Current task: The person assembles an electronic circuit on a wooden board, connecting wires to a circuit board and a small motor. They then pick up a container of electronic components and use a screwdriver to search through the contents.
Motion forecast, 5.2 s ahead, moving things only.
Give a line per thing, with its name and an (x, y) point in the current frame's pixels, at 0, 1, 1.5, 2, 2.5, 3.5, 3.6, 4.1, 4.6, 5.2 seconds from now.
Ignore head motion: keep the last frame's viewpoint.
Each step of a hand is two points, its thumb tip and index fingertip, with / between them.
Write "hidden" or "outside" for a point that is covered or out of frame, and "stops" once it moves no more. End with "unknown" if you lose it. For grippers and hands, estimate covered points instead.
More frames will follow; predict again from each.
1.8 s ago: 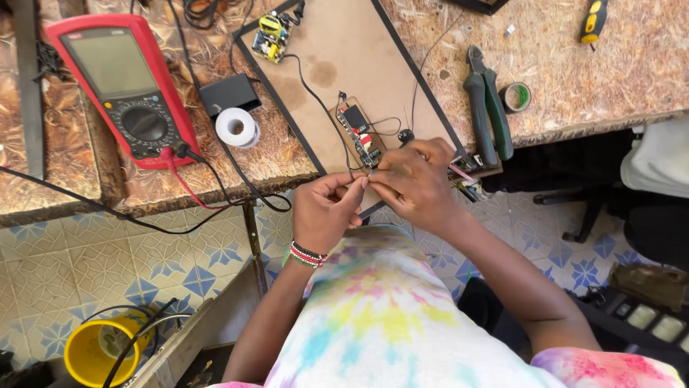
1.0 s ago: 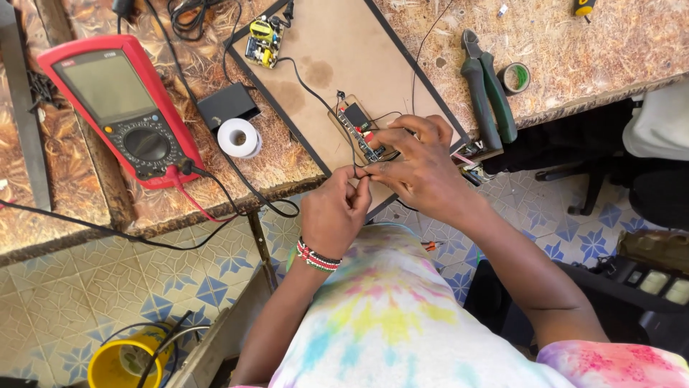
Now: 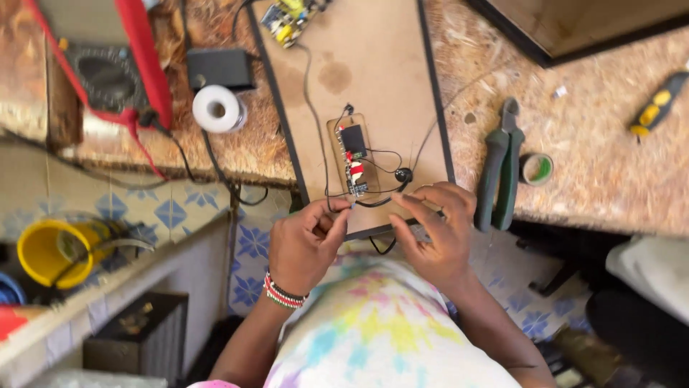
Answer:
black-edged wooden board: (350, 86) (347, 104) (354, 112) (356, 116) (363, 117) (364, 115) (360, 116) (369, 102) (375, 97) (377, 96)
narrow blue circuit board: (353, 160) (351, 160) (352, 160) (359, 162) (368, 163) (369, 161) (369, 163) (373, 156) (359, 159) (356, 160)
long thin black wire: (439, 116) (447, 124) (441, 127) (447, 125) (454, 125) (460, 113) (462, 117) (441, 128) stops
left hand: (346, 214)/(346, 208) (319, 196)/(290, 199) (341, 191)/(293, 159) (345, 189)/(327, 213) (363, 196)/(314, 212) (362, 186)/(308, 210) (362, 187)/(308, 211) (374, 195)/(365, 193) (379, 179)/(372, 172) (367, 178)/(361, 169)
right hand: (391, 211)/(397, 193) (352, 207)/(356, 203) (347, 204)/(354, 203) (364, 201)/(377, 205) (380, 200)/(386, 199) (394, 189)/(391, 186) (396, 177)/(394, 173) (453, 240)/(438, 248) (417, 220)/(405, 245) (413, 221)/(409, 248)

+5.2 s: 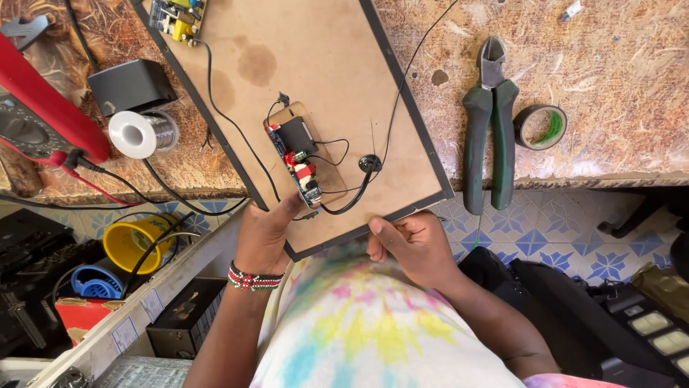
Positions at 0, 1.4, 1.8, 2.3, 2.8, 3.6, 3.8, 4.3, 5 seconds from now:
black-edged wooden board: (293, 86) (338, 127) (332, 135) (325, 150) (322, 152) (326, 95) (306, 93) (295, 90) (289, 78)
narrow blue circuit board: (296, 162) (277, 180) (291, 174) (280, 183) (298, 168) (298, 159) stops
left hand: (308, 183)/(305, 170) (279, 219)/(273, 214) (277, 213)/(298, 191) (275, 218)/(259, 241) (252, 214)/(241, 236) (294, 194)/(311, 178) (308, 191)/(314, 176) (300, 190)/(306, 176) (301, 184)/(310, 191)
right hand: (373, 222)/(373, 252) (322, 253)/(339, 224) (310, 193)/(305, 172) (308, 192)/(307, 176) (319, 188)/(306, 178) (326, 224)/(338, 206) (344, 240)/(356, 215) (397, 207)/(378, 231) (390, 232)/(382, 235)

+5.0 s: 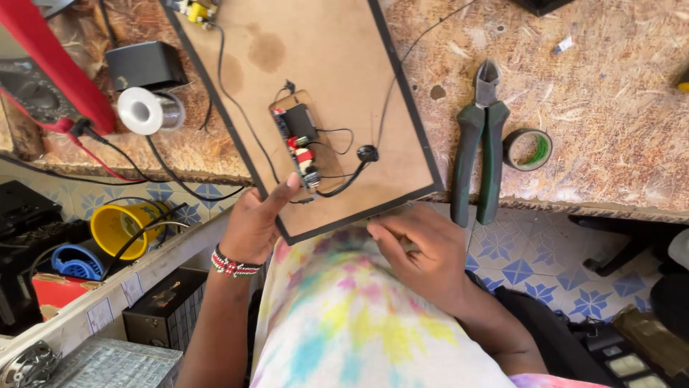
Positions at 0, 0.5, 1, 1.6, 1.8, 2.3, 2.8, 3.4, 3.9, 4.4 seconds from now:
black-edged wooden board: (296, 75) (319, 73) (298, 88) (291, 84) (298, 76) (288, 74) stops
long thin black wire: (390, 92) (409, 101) (421, 116) (421, 122) (419, 124) (438, 136) (436, 137) (417, 185) (431, 207) (399, 303)
left hand: (295, 174)/(303, 184) (283, 190)/(288, 208) (259, 191)/(237, 219) (258, 189)/(241, 219) (266, 193)/(264, 217) (189, 171)/(196, 159) (246, 92)/(258, 115) (252, 92)/(255, 115) (249, 112)/(255, 114) (244, 111)/(240, 119)
right hand: (373, 225)/(366, 229) (335, 189)/(335, 189) (380, 201)/(365, 189) (398, 240)/(369, 241) (346, 271)/(342, 245) (381, 228)/(374, 217) (382, 230)/(374, 220) (479, 213)/(476, 212) outside (443, 312)/(466, 225)

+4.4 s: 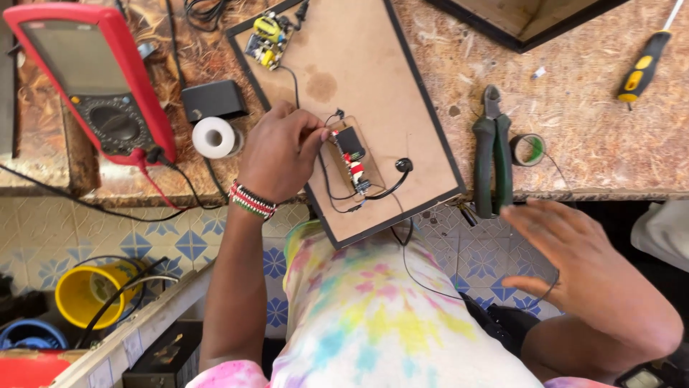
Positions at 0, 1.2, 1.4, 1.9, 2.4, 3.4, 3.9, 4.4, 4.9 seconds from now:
long thin black wire: (452, 295) (474, 152) (461, 146) (459, 148) (457, 148) (466, 148) (469, 147) (469, 146) (480, 155)
left hand: (323, 130)/(316, 138) (321, 221)/(304, 249) (327, 212)/(314, 223) (341, 188)/(336, 179) (342, 186)/(337, 178) (344, 185)/(341, 180) (340, 185)/(340, 182) (341, 188)/(340, 181) (345, 192)/(343, 183)
right hand: (508, 283)/(512, 206) (386, 203)/(387, 190) (380, 186)/(378, 179) (372, 180)/(370, 173) (373, 180)/(367, 178) (371, 177)/(367, 173) (376, 180)/(371, 176) (372, 180)/(366, 177) (370, 179)/(369, 172)

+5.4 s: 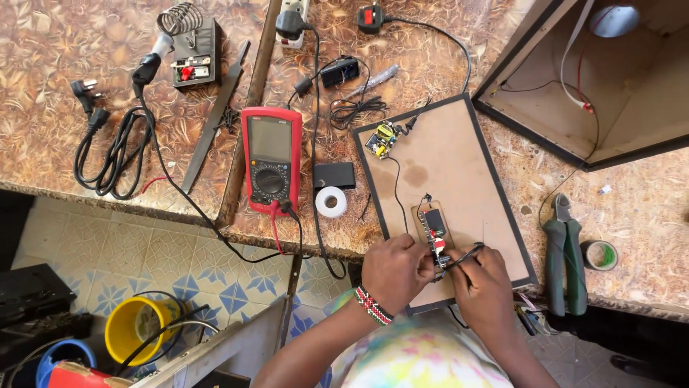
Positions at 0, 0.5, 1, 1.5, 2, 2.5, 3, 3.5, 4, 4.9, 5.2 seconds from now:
long thin black wire: (541, 210) (546, 211) (545, 214) (550, 215) (458, 275) (397, 224) (407, 224) (497, 268) (498, 270) (506, 259) (415, 223)
green-handled wire cutters: (564, 252) (564, 252) (564, 252) (564, 252) (564, 252) (564, 252) (564, 252) (564, 252) (569, 238) (545, 183) (545, 183)
left hand: (420, 256)/(423, 259) (429, 255)/(427, 254) (411, 260)/(417, 262) (417, 270)/(413, 258) (428, 258)/(428, 256) (341, 224)/(377, 223) (340, 241)/(372, 205) (392, 284)/(391, 240) (438, 308)/(449, 280) (328, 210)/(349, 224) (329, 217)/(324, 242)
right hand: (457, 264)/(449, 246) (458, 266)/(454, 251) (440, 288)/(440, 265) (426, 259)/(419, 257) (493, 268)/(501, 246) (482, 241)/(483, 234) (494, 239)/(493, 232) (573, 271)/(582, 289) (582, 279)/(599, 274) (580, 310)/(595, 294) (502, 246)/(506, 234)

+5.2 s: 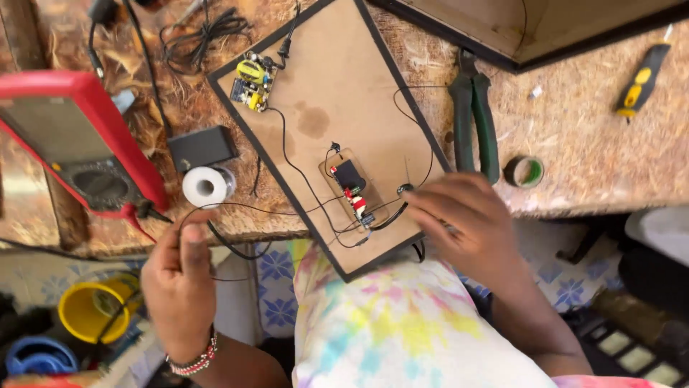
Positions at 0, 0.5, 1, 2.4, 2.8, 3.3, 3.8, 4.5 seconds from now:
long thin black wire: (301, 210) (378, 205) (381, 206) (375, 175) (370, 184) (379, 206) (401, 147) (379, 175)
left hand: (182, 232)/(197, 253) (315, 216)/(310, 200) (329, 207)/(325, 204) (311, 190)/(309, 184) (287, 199)/(293, 179) (319, 217)/(317, 220) (298, 222)/(298, 213) (336, 221)/(330, 217)
right hand: (410, 213)/(413, 200) (358, 189)/(360, 181) (359, 191)/(360, 185) (388, 187)/(402, 180) (381, 189)/(368, 183) (378, 191)/(360, 183) (426, 101)/(422, 115) (403, 179)/(396, 161)

